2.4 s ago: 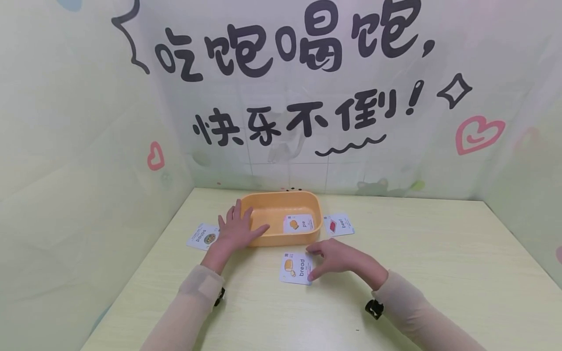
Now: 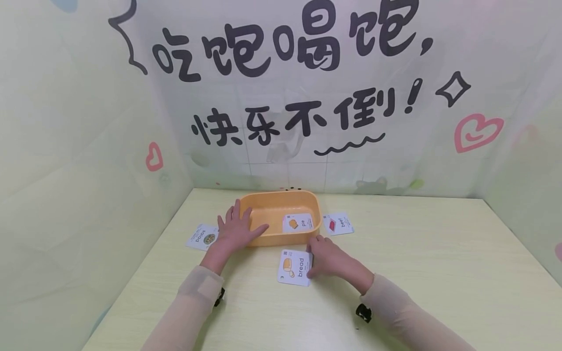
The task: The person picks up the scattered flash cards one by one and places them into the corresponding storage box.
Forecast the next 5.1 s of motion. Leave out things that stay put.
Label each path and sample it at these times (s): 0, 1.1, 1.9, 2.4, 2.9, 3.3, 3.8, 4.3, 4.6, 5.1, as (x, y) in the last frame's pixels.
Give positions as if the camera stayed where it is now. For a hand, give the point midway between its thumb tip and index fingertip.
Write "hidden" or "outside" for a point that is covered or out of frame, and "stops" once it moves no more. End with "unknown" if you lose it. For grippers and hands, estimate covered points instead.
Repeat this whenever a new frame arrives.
bread flash card: (294, 267) (296, 248) (303, 217) (295, 224) stops
right hand: (298, 265) (303, 235) (311, 208) (316, 209) (327, 208) (338, 209) (341, 218) (336, 222) (343, 220) (343, 226)

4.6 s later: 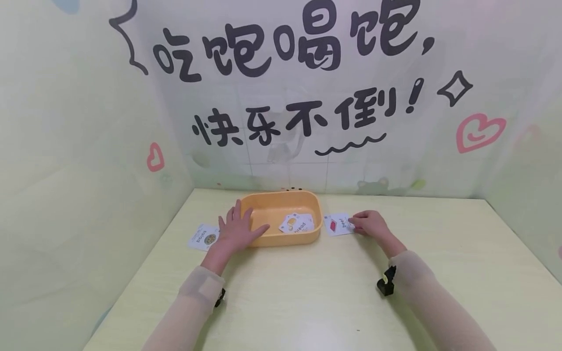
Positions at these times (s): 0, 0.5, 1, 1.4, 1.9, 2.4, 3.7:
beef flash card: (339, 224) (339, 224) (339, 224) (339, 224) (340, 224) (341, 223) (338, 252)
right hand: (344, 220) (344, 226) (342, 220) (339, 222) (338, 223) (339, 222) (336, 254)

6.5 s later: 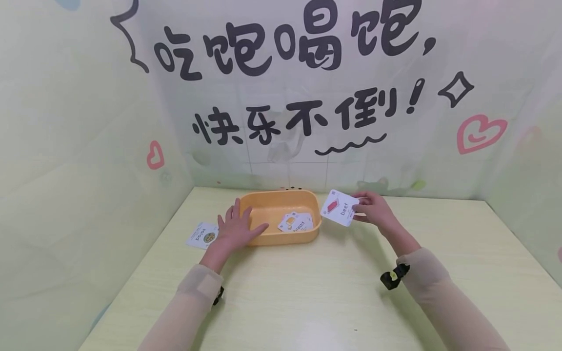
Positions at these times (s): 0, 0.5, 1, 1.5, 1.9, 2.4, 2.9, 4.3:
beef flash card: (340, 208) (318, 210) (305, 219) (297, 223) stops
right hand: (343, 202) (323, 200) (309, 205) (308, 206) (302, 213) stops

